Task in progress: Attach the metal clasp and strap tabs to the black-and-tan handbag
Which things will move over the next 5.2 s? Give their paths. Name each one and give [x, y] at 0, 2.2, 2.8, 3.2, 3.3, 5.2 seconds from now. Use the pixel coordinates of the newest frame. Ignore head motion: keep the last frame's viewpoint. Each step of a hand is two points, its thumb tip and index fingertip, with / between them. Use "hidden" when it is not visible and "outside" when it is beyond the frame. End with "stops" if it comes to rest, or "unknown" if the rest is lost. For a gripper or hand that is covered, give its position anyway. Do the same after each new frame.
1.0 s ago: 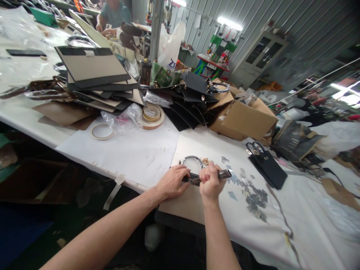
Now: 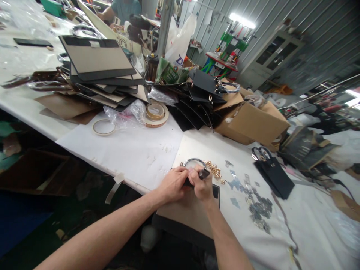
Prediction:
dark metal hand tool: [201, 176] [214, 188] [206, 186] [262, 244] [267, 247] [232, 216]
long strip of tape with backing: [114, 188] [114, 188] hidden hidden hidden [109, 195]
left hand: [186, 187]/[191, 182] [195, 196]/[192, 182] [189, 189]/[193, 181] [198, 192]/[195, 175] [198, 192]/[195, 175] [104, 177]/[110, 180]
right hand: [191, 169]/[197, 181] [203, 175]/[203, 187] [207, 176]/[202, 188] [270, 228]/[260, 240] [276, 232]/[267, 244] unknown

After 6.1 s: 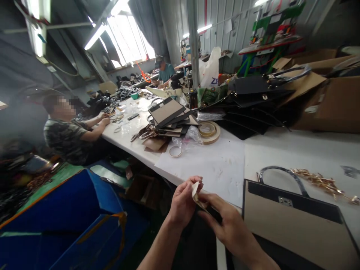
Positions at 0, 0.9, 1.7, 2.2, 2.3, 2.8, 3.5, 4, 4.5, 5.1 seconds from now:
black-and-tan handbag: [295, 229] [295, 229] [295, 229] [295, 229] [295, 229] [295, 229] [295, 229] [295, 229] [295, 229] [287, 223]
long strip of tape with backing: [198, 200] [159, 194] [142, 212] [201, 235] [199, 237] [211, 221] [224, 206] [230, 215] stops
small piece of pale tape: hidden hidden hidden hidden hidden hidden [304, 210] [291, 198] [288, 200] [287, 198]
left hand: [190, 183]/[196, 186] [140, 168]/[148, 175] [155, 170]/[161, 167] [234, 214]/[241, 199] [241, 219]/[248, 204] [256, 232]/[252, 244] [222, 194]/[226, 196] [242, 193]/[245, 197] [247, 198]/[243, 197] [253, 208]/[241, 196]
right hand: [203, 212]/[198, 197] [182, 219]/[186, 224] [191, 224]/[186, 209] [244, 223]/[239, 204] [245, 223]/[241, 213] [254, 236]/[255, 238] [307, 207]/[308, 200] [292, 193]/[294, 201] [288, 196]/[288, 202] [285, 199]/[280, 188]

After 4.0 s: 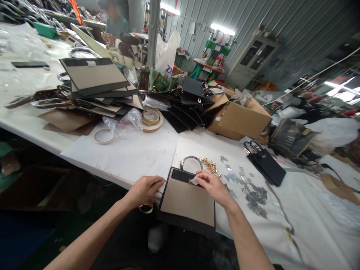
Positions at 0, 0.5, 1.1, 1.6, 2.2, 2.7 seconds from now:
long strip of tape with backing: [146, 208] [146, 207] [146, 206] [149, 203] [115, 205] [103, 206]
left hand: [164, 182]/[166, 184] [167, 186]/[165, 184] [170, 193]/[164, 183] [168, 192]/[164, 182] [116, 177]/[116, 163] [120, 175]/[113, 164]
right hand: [196, 177]/[196, 182] [193, 179]/[192, 183] [191, 181]/[191, 173] stops

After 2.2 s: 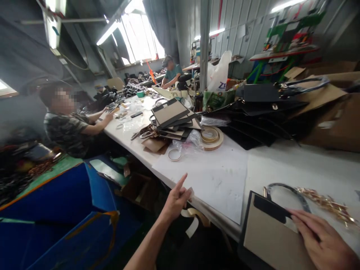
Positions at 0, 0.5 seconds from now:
black-and-tan handbag: [278, 241] [291, 252]
long strip of tape with backing: [192, 218] [181, 215]

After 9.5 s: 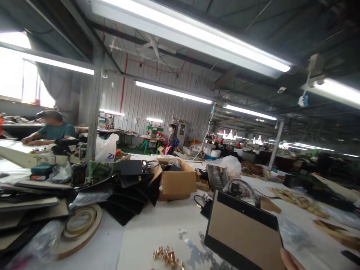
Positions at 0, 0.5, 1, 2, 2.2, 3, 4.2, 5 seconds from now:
black-and-tan handbag: [245, 232] outside outside outside outside outside outside outside
small gold metal clasp: [182, 265] [182, 265] [182, 265] [182, 265] [182, 265] outside outside outside
right hand: [282, 248]/[280, 240] outside outside outside outside outside/[182, 260] outside outside

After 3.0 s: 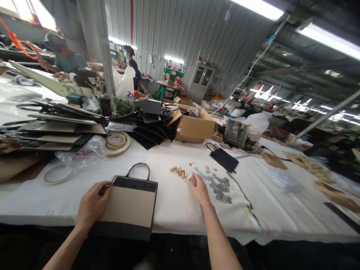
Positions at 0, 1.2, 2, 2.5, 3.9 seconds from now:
small gold metal clasp: [190, 179] [172, 190] [174, 196] [174, 198] [175, 200]
left hand: [111, 187]/[112, 185] [171, 194]/[171, 189] [174, 199]/[174, 195] [174, 199]/[174, 197] [174, 203]/[175, 195]
right hand: [190, 182]/[191, 175] [172, 195]/[173, 191] [175, 200]/[175, 198] [176, 201]/[176, 201] [176, 205]/[178, 198]

